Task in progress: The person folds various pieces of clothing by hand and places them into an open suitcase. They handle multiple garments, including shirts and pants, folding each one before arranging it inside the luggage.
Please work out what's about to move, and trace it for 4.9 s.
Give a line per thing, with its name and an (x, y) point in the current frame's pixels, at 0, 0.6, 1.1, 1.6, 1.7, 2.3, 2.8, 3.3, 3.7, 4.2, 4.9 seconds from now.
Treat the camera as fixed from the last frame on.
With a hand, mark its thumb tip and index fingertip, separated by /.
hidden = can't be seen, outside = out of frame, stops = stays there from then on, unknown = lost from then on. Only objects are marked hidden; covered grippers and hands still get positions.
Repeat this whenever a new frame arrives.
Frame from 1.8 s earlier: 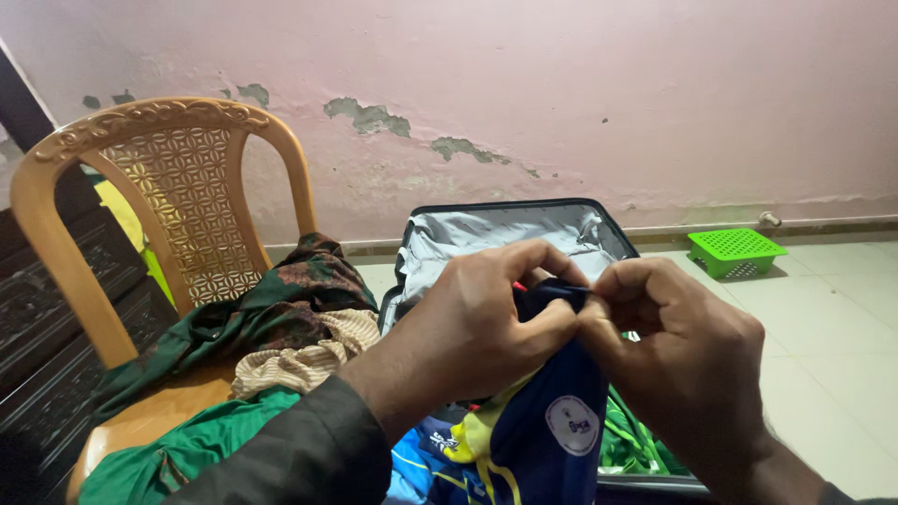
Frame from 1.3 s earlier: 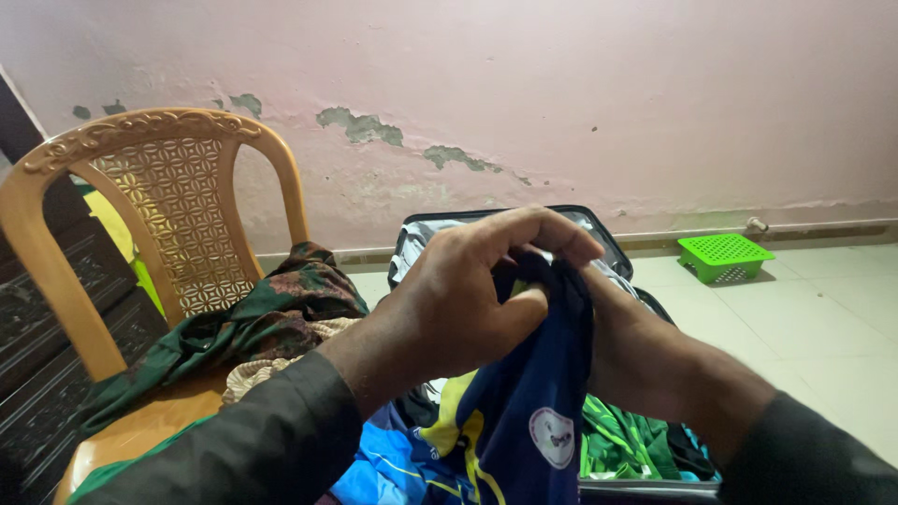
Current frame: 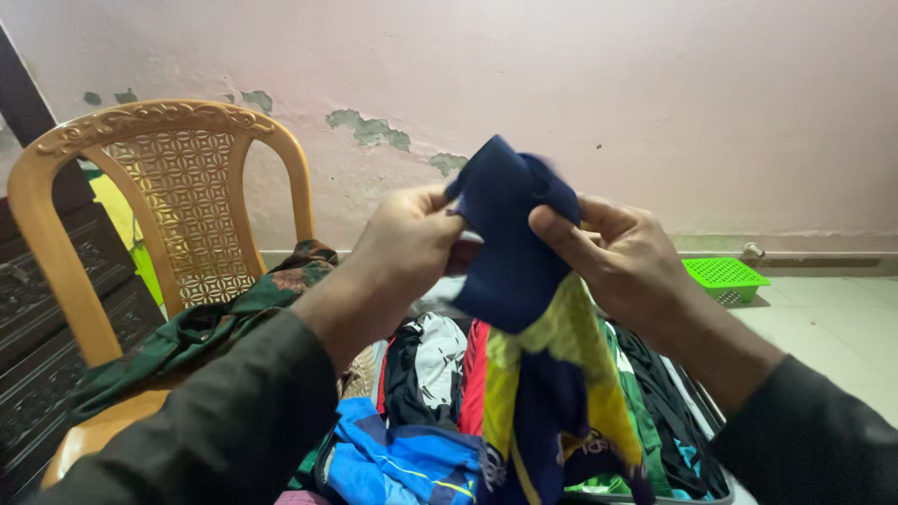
navy and yellow jersey: (540, 337) (533, 325) (453, 262) (489, 314) (499, 325) (445, 393) (400, 376) (396, 390) (429, 303) stops
green Bangladesh jersey: (179, 464) (179, 464) (179, 464) (179, 464) (179, 464) (179, 464) (179, 464) (179, 464) (179, 464) (218, 455) (197, 377)
left hand: (478, 206)/(501, 214) (563, 380)/(566, 365) (443, 222)/(446, 184) (469, 168)/(484, 156) (487, 233)/(492, 214) (502, 458)/(496, 421) (421, 474)/(411, 447) (436, 484)/(421, 496) (414, 444)/(408, 436) (291, 422)/(274, 381) (232, 233)/(278, 232)
right hand: (540, 220)/(529, 214) (594, 121)/(556, 158) (587, 239)/(598, 270) (466, 236)/(452, 242) (485, 237)/(471, 247) (462, 353)/(453, 375) (450, 459)/(454, 452) (440, 488)/(437, 483) (438, 432)/(427, 390) (381, 372)/(371, 332) (277, 421)/(276, 404)

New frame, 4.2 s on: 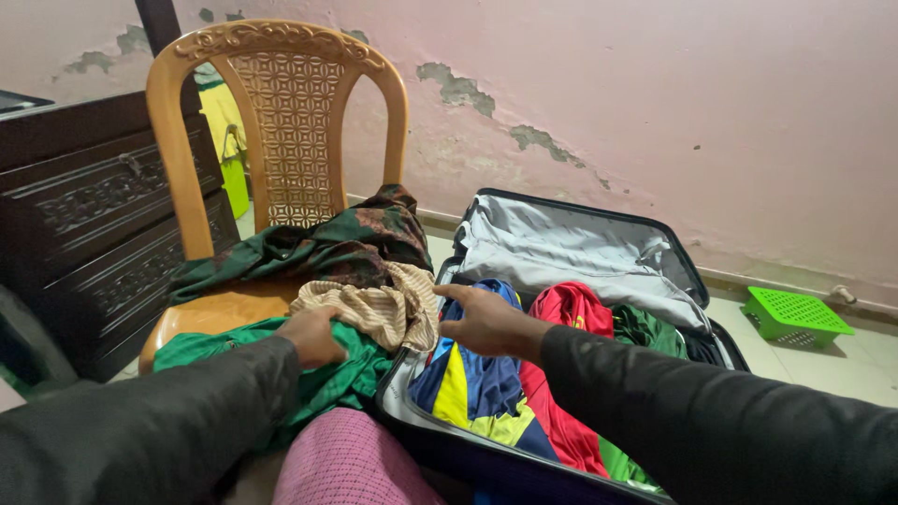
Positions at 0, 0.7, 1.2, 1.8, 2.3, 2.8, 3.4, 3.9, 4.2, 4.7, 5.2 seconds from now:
green Bangladesh jersey: (302, 372) (360, 294) hidden (841, 349) (646, 385) (695, 313) hidden hidden outside hidden hidden
left hand: (347, 356)/(335, 314) (344, 159)/(389, 166) (560, 283)/(540, 267) (580, 379)/(579, 355) (558, 396)/(555, 390) (508, 288)/(529, 315) (561, 228)/(597, 244) (591, 343)/(600, 308) (592, 381)/(590, 364) (595, 337)/(592, 326) (616, 304)/(613, 284)
right hand: (445, 330)/(440, 288) (362, 354)/(354, 337) (613, 238)/(562, 269) (681, 320)/(675, 318) (608, 438)/(602, 428) (606, 390)/(596, 379) (628, 318)/(630, 308) (660, 328)/(636, 335) (671, 321)/(647, 332) (688, 309)/(671, 319) (675, 297)/(656, 309)

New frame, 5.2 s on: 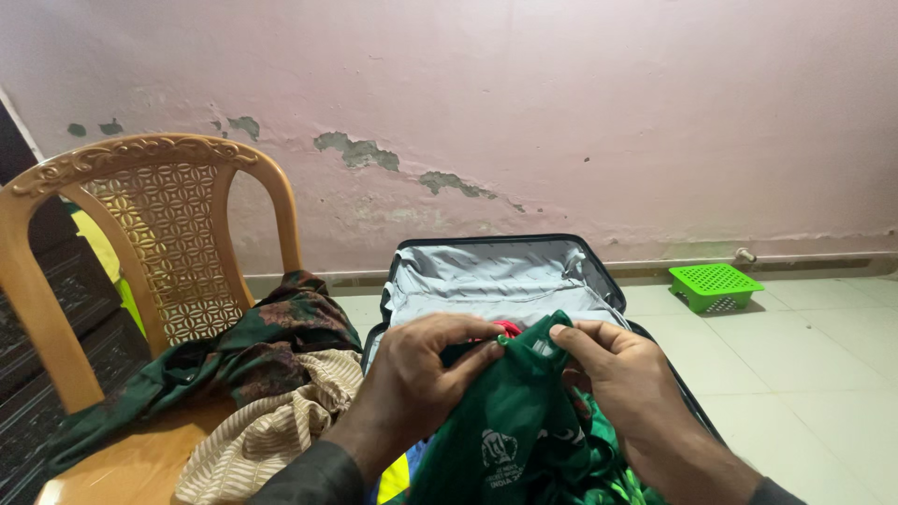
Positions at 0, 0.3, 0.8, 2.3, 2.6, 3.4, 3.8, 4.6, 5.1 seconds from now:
green Bangladesh jersey: (508, 428) (509, 427) (503, 432) (506, 444) (510, 442) (521, 447) (527, 432) (538, 392) (514, 369)
left hand: (496, 354)/(493, 333) (505, 339)/(504, 325) (513, 335)/(519, 332) (522, 342)/(531, 329) (529, 349)/(530, 347) (537, 346)/(537, 341) (528, 323)/(526, 317) (508, 317)/(517, 352) (491, 263)/(499, 241)
right hand: (555, 328)/(546, 342) (545, 328)/(539, 339) (539, 337)/(531, 345) (539, 351)/(535, 358) (542, 346)/(540, 353) (552, 339)/(555, 339) (552, 341)/(542, 322) (565, 289)/(556, 268) (540, 275)/(526, 256)

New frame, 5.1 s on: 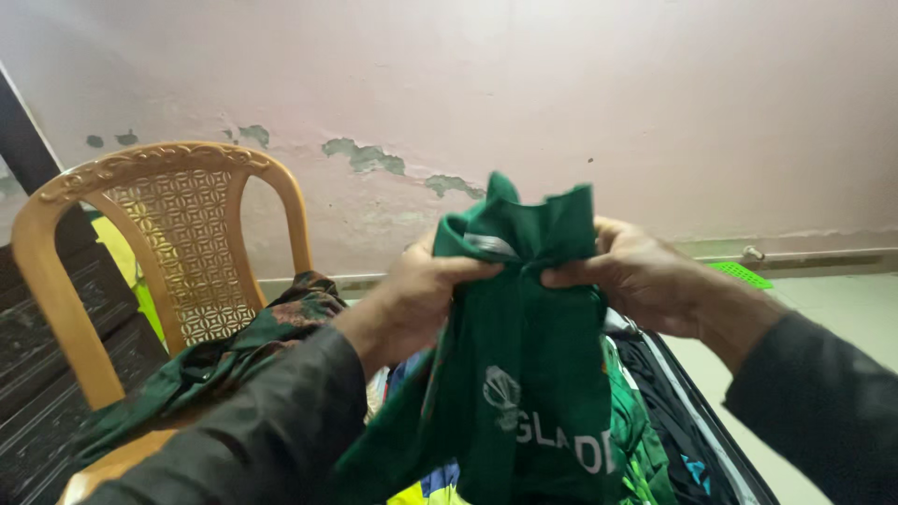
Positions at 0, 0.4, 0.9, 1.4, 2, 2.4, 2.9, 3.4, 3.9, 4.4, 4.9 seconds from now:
green Bangladesh jersey: (519, 365) (505, 350) (476, 322) (484, 327) (412, 298) (457, 316) (449, 358) (453, 455) (425, 401) (420, 403) (419, 415)
left hand: (495, 261)/(502, 239) (423, 234)/(404, 234) (492, 87)/(521, 115) (502, 351)/(489, 319) (384, 233)/(377, 223) (459, 190)/(465, 181) (423, 180)/(445, 190) (468, 402)/(490, 436) (445, 455)/(437, 436) (428, 495)/(412, 473) (408, 485)/(406, 489)
right hand: (543, 272)/(529, 254) (560, 236)/(571, 222) (493, 166)/(479, 159) (531, 184)/(515, 183) (523, 272)/(531, 288) (449, 247)/(449, 225) (454, 299)/(431, 330) (449, 397)/(444, 416) (437, 429)/(464, 418) (448, 454)/(462, 455) (437, 487)/(448, 502)

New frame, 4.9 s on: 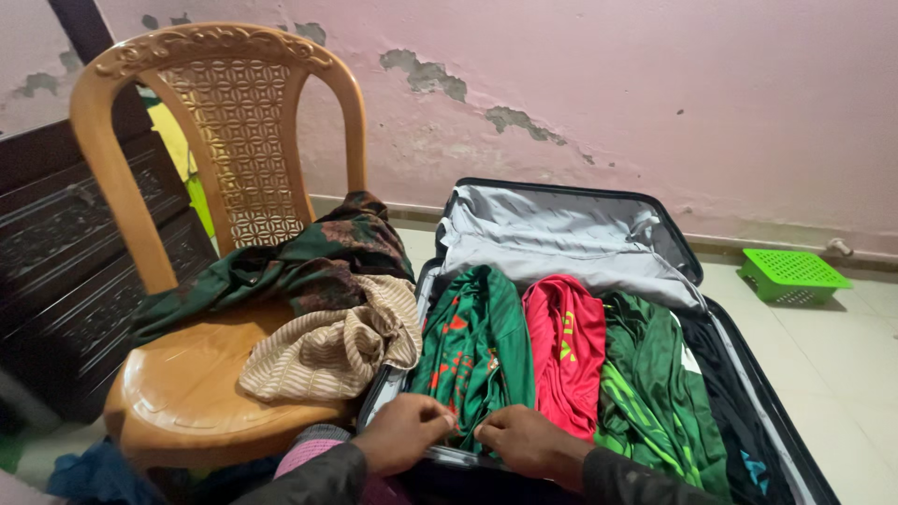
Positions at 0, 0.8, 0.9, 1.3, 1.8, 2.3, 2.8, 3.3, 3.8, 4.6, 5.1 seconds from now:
green Bangladesh jersey: (473, 358) (518, 354) stops
black pants: hidden outside outside outside outside outside outside outside outside (162, 364) (285, 336)
bunch of blue, green and yellow clothes: (91, 474) (91, 474) (91, 474) (91, 474) (91, 474) (91, 474) (91, 474) (91, 474) (50, 439) (35, 303) (175, 314)
left hand: (451, 423)/(446, 426) (148, 468)/(168, 462) (118, 486)/(134, 485) (92, 444)/(96, 440) (114, 449)/(101, 446) (125, 441)/(118, 437) (151, 438)/(142, 425) (161, 452)/(145, 454) (182, 458)/(167, 463) (98, 332)/(153, 318) (267, 308)/(309, 317)
right hand: (479, 431)/(487, 446) (192, 434)/(198, 418) (167, 459)/(169, 424) (97, 466)/(76, 425) (94, 476)/(56, 446) (121, 457)/(79, 449) (109, 455)/(86, 445) (108, 438)/(89, 432) (82, 417)/(66, 408) (216, 289)/(212, 315) (299, 283)/(282, 316)

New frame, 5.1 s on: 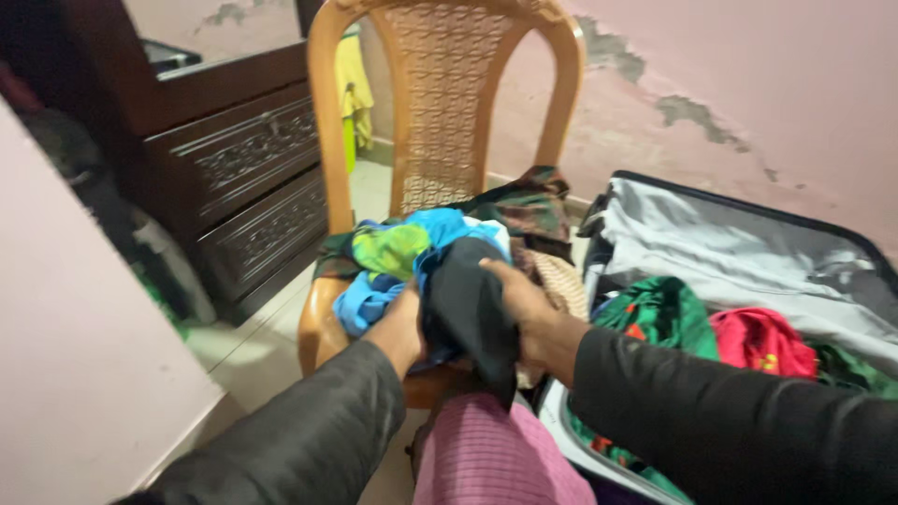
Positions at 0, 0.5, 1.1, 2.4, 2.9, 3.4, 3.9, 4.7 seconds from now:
black pants: (470, 309) (487, 314) (647, 238) (850, 405) outside outside outside outside
bunch of blue, green and yellow clothes: (400, 260) (460, 261) (521, 254) (768, 364) stops
left hand: (435, 266)/(466, 287) (421, 275)/(401, 316) (441, 280)/(429, 277) outside (737, 379)/(758, 432) (875, 459)/outside outside outside
right hand: (485, 256)/(455, 282) (504, 315)/(519, 285) (749, 130)/(729, 139) (833, 291)/(749, 292) outside outside outside outside

